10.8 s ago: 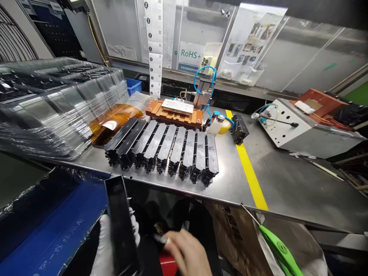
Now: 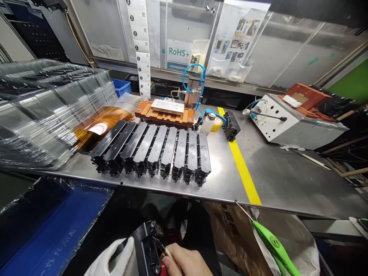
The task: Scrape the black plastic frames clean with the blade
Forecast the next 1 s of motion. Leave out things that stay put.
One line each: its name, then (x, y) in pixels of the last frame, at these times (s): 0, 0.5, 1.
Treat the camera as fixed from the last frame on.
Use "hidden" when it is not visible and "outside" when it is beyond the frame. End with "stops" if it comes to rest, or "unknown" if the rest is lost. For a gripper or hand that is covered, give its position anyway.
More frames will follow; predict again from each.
red-handled blade knife: hidden (168, 254) (162, 245)

